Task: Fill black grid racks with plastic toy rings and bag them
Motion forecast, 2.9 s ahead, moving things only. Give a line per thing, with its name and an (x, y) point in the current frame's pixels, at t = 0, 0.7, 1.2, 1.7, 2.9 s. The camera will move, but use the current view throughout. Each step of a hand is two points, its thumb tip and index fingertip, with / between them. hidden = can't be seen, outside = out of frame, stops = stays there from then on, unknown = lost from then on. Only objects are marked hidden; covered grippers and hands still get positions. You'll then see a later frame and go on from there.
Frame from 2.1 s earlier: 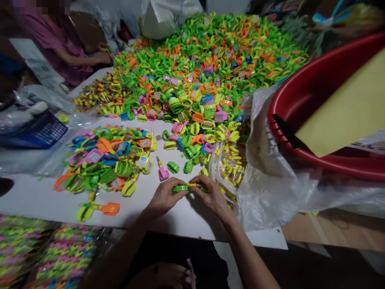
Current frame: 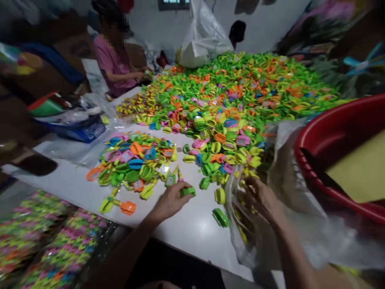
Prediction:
green toy ring: (188, 191) (202, 205) (203, 216) (204, 228) (212, 197)
left hand: (193, 194)/(193, 190) (207, 210)/(206, 208) (205, 218)/(205, 213) (206, 229)/(209, 225) (217, 201)/(217, 196)
right hand: (244, 186)/(241, 185) (212, 206)/(209, 205) (211, 213)/(207, 215) (210, 227)/(210, 234) (234, 195)/(232, 194)

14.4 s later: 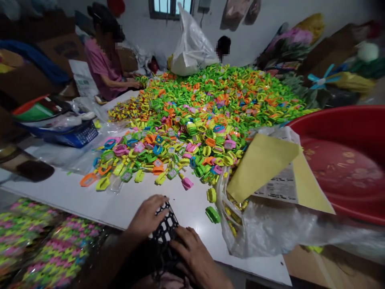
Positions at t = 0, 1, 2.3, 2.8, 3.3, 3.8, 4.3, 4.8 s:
green toy ring: (173, 173) (182, 196) (162, 192) (162, 192) (162, 192) (162, 192) (162, 192) hidden
pink toy ring: (187, 183) (187, 183) hidden (187, 190) (192, 187) (190, 191) (174, 197) (159, 185)
yellow toy ring: (161, 178) (152, 183) hidden (158, 194) (156, 194) (155, 194) hidden hidden
left hand: (165, 207)/(167, 198) (148, 181)/(146, 181) unknown
right hand: (182, 258)/(170, 242) (166, 200)/(168, 200) (185, 179)/(183, 176) (189, 205)/(187, 197) (192, 205)/(192, 195) (180, 202)/(180, 199) (166, 201)/(167, 202) (162, 199)/(160, 194)

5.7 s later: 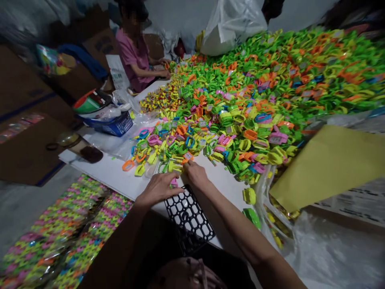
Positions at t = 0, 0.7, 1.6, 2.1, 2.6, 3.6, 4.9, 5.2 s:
yellow toy ring: (174, 167) (187, 187) (216, 176) stops
orange toy ring: (188, 158) (188, 158) (192, 182) (200, 181) (179, 175) (223, 175) stops
blue toy ring: hidden hidden hidden hidden hidden (206, 176) (184, 191) (196, 183)
left hand: (184, 191)/(180, 181) (186, 193)/(187, 174) (179, 186)/(179, 171) (182, 189)/(182, 179) (183, 184)/(185, 171) (157, 151)/(160, 147) (161, 192)/(160, 185) (129, 169)/(129, 167)
right hand: (189, 174)/(186, 172) (186, 191)/(184, 190) (203, 188)/(202, 187) (185, 187)/(186, 189) (184, 184)/(182, 182) (219, 174)/(211, 171) (181, 197)/(181, 195) (194, 192)/(194, 192)

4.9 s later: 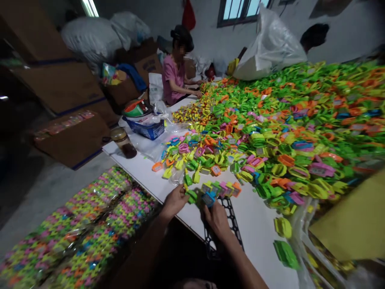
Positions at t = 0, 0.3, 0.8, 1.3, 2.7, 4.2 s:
blue toy ring: (209, 199) (223, 193) (234, 195) (234, 195) (234, 195) hidden
orange toy ring: (158, 167) (158, 163) (233, 217) (252, 210) (214, 187) hidden
left hand: (187, 194)/(186, 187) (160, 166)/(159, 165) (226, 215)/(230, 212) (237, 188)/(233, 183) (212, 168)/(209, 162) (218, 179)/(215, 172)
right hand: (206, 204)/(205, 202) (220, 202)/(220, 202) (241, 215)/(232, 204) (234, 208)/(232, 209) (245, 184)/(244, 184) (241, 158)/(236, 157)

